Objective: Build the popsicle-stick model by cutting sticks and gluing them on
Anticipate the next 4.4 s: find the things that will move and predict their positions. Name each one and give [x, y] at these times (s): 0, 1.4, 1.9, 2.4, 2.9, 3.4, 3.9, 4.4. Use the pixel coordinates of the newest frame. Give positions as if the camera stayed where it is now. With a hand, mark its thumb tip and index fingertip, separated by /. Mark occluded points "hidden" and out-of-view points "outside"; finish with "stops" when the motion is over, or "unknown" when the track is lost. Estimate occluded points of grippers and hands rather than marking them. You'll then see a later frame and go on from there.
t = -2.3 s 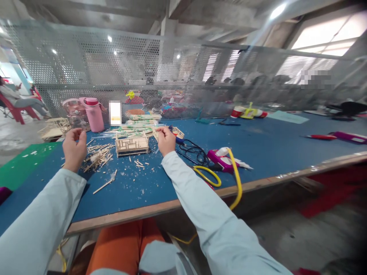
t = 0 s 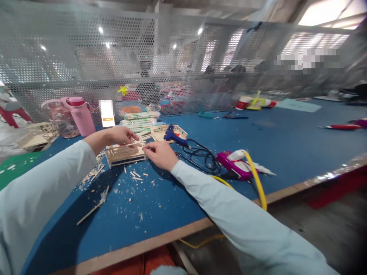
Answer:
thin wooden stick: [139, 145] [130, 147] [124, 147] stops
left hand: [135, 148]/[139, 143] [126, 141]/[132, 134] [113, 145]/[116, 141] [112, 148]/[117, 145] stops
right hand: [145, 149]/[141, 152] [133, 150]/[129, 149] [132, 150]/[132, 156] [132, 150]/[132, 152] [133, 150]/[132, 151] [139, 151]/[132, 147] [139, 150]/[133, 146] [141, 149]/[135, 145]

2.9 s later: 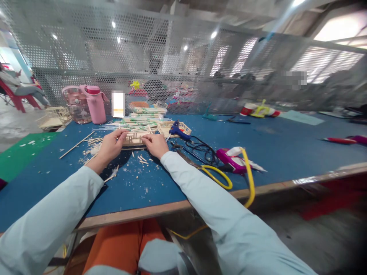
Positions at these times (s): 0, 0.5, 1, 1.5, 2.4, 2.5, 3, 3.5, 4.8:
right hand: [142, 138]/[140, 140] [147, 140]/[141, 136] [148, 139]/[142, 136] [149, 138]/[144, 134] [141, 139]/[140, 140] [141, 139]/[140, 140] [142, 139]/[140, 140] [142, 140]/[140, 140] [143, 163]/[143, 162]

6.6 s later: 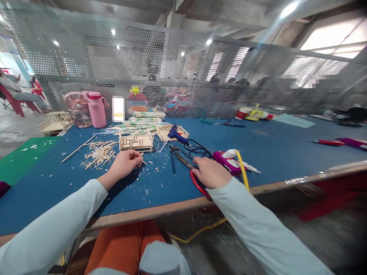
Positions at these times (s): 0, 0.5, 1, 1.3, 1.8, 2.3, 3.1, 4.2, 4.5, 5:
red and yellow scissors: [192, 169] [195, 172] [185, 174] [166, 172] [165, 174] [177, 182] [199, 171] stops
short wooden stick: [142, 156] [147, 157] [150, 156] [149, 153] [150, 156] [152, 163] [147, 151] [146, 137] [142, 136] [141, 138]
left hand: [144, 158]/[142, 160] [152, 159]/[147, 158] [154, 160]/[152, 158] [151, 157]/[151, 156] [152, 160]/[153, 160] [157, 166]/[155, 165] [147, 151]/[146, 151] [131, 132]/[136, 121] [136, 140]/[141, 127] [139, 138]/[141, 126]
right hand: [192, 169]/[193, 166] [201, 176]/[196, 168] [177, 174]/[176, 169] [161, 176]/[159, 170] [155, 179]/[156, 171] [167, 183]/[174, 187] [148, 155]/[149, 160] [147, 137]/[145, 142] [145, 137]/[142, 137] [145, 137]/[142, 139]

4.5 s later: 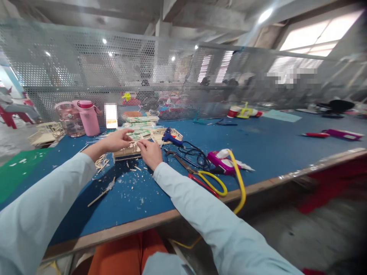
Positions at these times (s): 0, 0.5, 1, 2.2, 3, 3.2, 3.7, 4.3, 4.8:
left hand: [129, 146]/[134, 133] [132, 144]/[134, 131] [131, 145]/[133, 131] [125, 139]/[133, 137] [130, 146]/[133, 134] [130, 147]/[133, 135] [132, 146]/[134, 134] stops

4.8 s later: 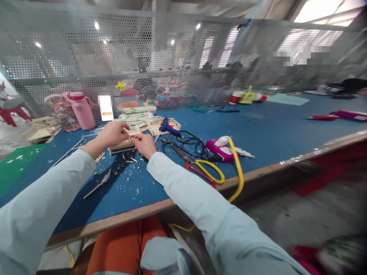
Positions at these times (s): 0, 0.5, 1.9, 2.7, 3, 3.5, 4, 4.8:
blue hot glue gun: [167, 127] [167, 127] [167, 127] [180, 106] [158, 125] [149, 134] [147, 134] [150, 134]
short wooden stick: [129, 135] [130, 136] [128, 152] [118, 148] [105, 146] [112, 151] stops
left hand: [128, 135]/[130, 131] [128, 136]/[132, 126] [126, 155]/[128, 160] [118, 149]/[120, 149] [109, 146]/[110, 152] [115, 151]/[116, 155] stops
right hand: [130, 138]/[129, 140] [131, 139]/[128, 139] [129, 149]/[131, 156] [175, 110]/[176, 112] [160, 130]/[157, 136] [152, 139]/[156, 148] [149, 140]/[151, 146] [151, 140]/[154, 147]

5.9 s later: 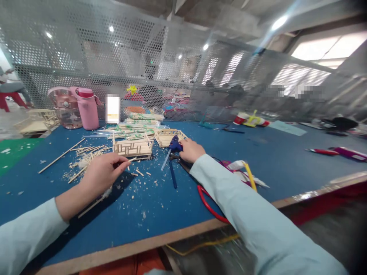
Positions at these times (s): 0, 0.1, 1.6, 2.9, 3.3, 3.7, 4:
short wooden stick: [132, 160] [134, 156] [136, 142] [139, 142] stops
left hand: [129, 161]/[129, 164] [133, 156]/[131, 159] [129, 147]/[135, 130] [135, 144]/[136, 142] [136, 144]/[134, 148] stops
right hand: [181, 150]/[179, 144] [174, 139]/[171, 135] [142, 144]/[140, 143] [145, 148]/[140, 142] stops

